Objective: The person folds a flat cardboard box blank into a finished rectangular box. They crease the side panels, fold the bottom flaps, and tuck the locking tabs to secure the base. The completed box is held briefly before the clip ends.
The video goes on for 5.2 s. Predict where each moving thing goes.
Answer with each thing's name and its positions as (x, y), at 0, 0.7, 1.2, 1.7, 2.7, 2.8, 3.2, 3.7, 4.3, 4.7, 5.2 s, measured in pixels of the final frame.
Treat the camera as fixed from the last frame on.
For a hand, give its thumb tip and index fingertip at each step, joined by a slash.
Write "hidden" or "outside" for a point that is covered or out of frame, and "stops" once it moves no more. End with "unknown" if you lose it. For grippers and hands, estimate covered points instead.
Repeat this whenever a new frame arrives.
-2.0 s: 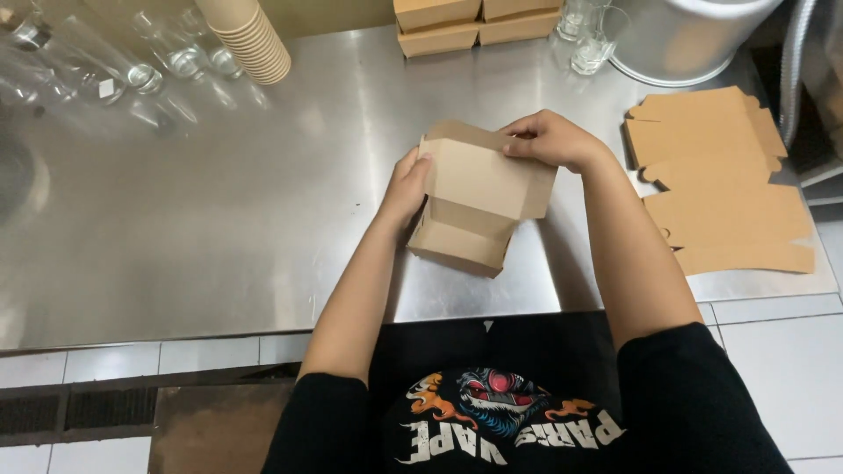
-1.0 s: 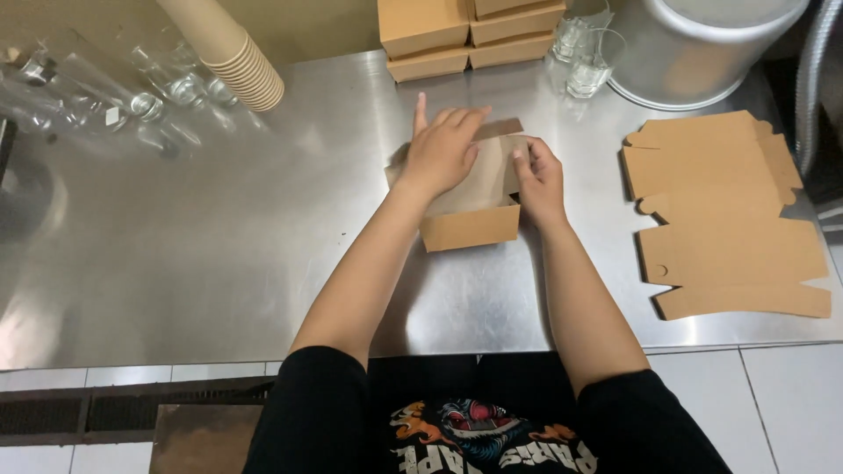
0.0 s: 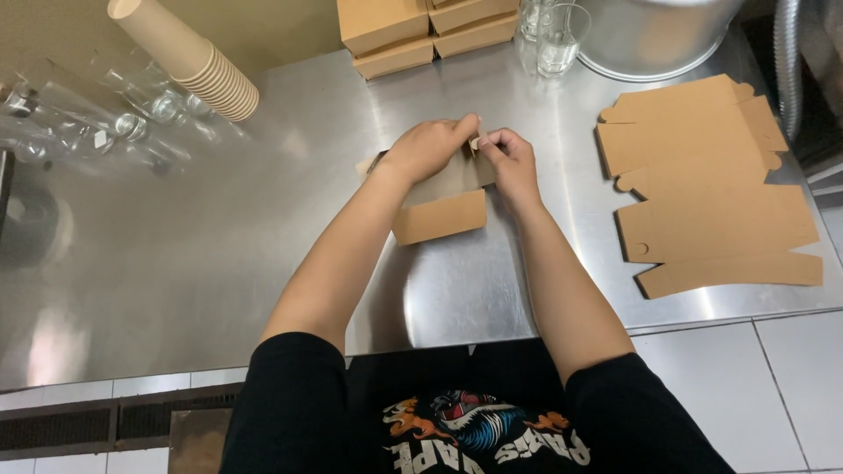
brown cardboard clamshell box: (440, 194) (441, 193) (445, 191) (450, 207) (456, 213) (457, 214) (459, 195) (462, 181) (461, 204) (465, 213) (465, 214)
left hand: (458, 144)/(468, 140) (461, 144)/(469, 138) (464, 141)/(468, 135) (466, 143)/(471, 134) (465, 137)/(478, 133) (466, 139)/(476, 135) (466, 129)/(472, 123) (403, 151)/(412, 124) (417, 161)/(419, 157) (420, 158)/(430, 165) (429, 161)/(437, 165)
right hand: (481, 141)/(479, 147) (482, 143)/(478, 146) (489, 140)/(486, 140) (477, 150)/(479, 142) (485, 151)/(480, 145) (484, 152)/(480, 145) (498, 140)/(515, 161) (502, 154)/(515, 129) (471, 148)/(453, 129) (457, 151)/(449, 151) (461, 149)/(455, 151)

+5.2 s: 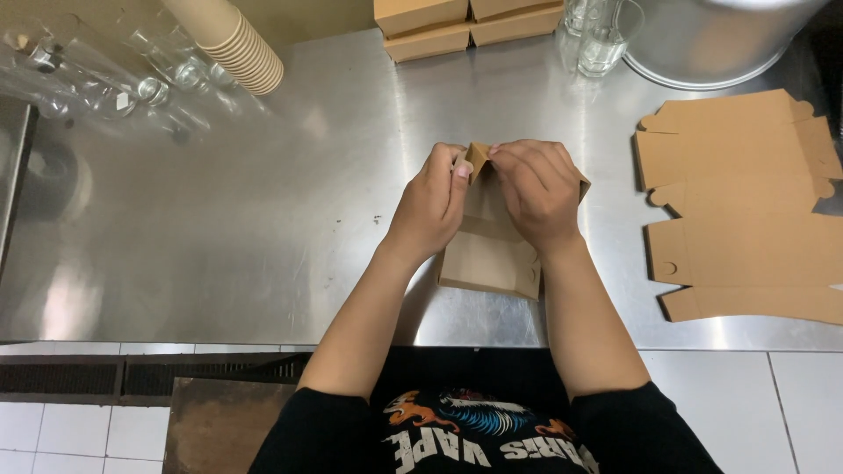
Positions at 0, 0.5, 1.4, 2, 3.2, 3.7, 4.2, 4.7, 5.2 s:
brown cardboard clamshell box: (491, 222) (487, 223) (490, 226) (492, 230) (470, 202) (470, 186) (502, 137) (501, 127) (470, 122)
left hand: (460, 163)/(466, 167) (464, 165)/(466, 171) (472, 169)/(467, 175) (475, 186)/(462, 178) (428, 144)/(426, 148) (417, 144)/(414, 111) (417, 156)/(388, 117) (482, 226)/(397, 130) (471, 214)/(375, 105)
right hand: (495, 153)/(488, 155) (488, 157)/(486, 159) (481, 159)/(480, 164) (482, 158)/(480, 160) (499, 151)/(523, 117) (511, 141)/(535, 84) (583, 126)/(581, 115) (583, 121)/(564, 118) (540, 124)/(548, 105)

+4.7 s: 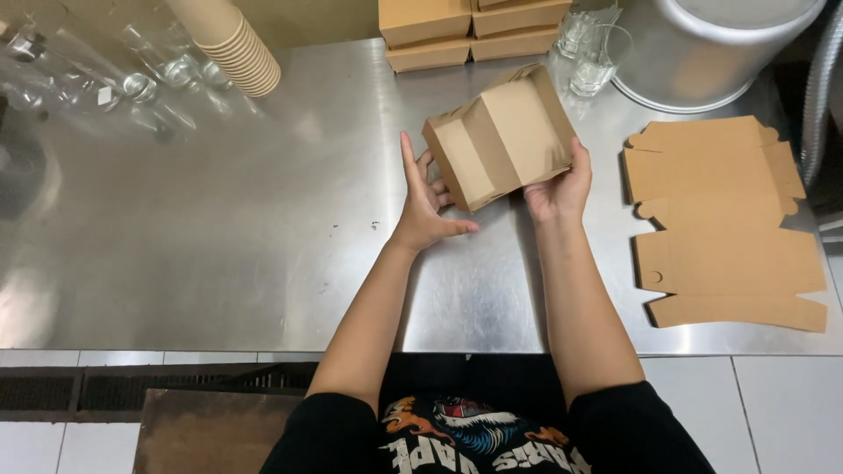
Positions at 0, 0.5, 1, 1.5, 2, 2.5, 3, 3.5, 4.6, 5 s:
brown cardboard clamshell box: (501, 138) (475, 132) (468, 136) (466, 134) (464, 136) (461, 140) (459, 136) (461, 133) (461, 140) (458, 170)
left hand: (482, 233)/(401, 137) (475, 221)/(384, 111) (476, 206)/(430, 103) (471, 194)/(422, 93) (489, 187)/(466, 122) (483, 181)/(459, 125) (490, 182)/(457, 122) (494, 186)/(460, 124) (483, 169)/(442, 108) (431, 175)/(387, 116)
right hand: (576, 136)/(557, 133) (539, 137)/(546, 119) (507, 152)/(516, 122) (508, 153)/(511, 126) (510, 153)/(508, 128) (510, 152)/(503, 130) (529, 155)/(500, 129) (504, 180)/(506, 132) (467, 189)/(524, 115) (475, 197)/(497, 128)

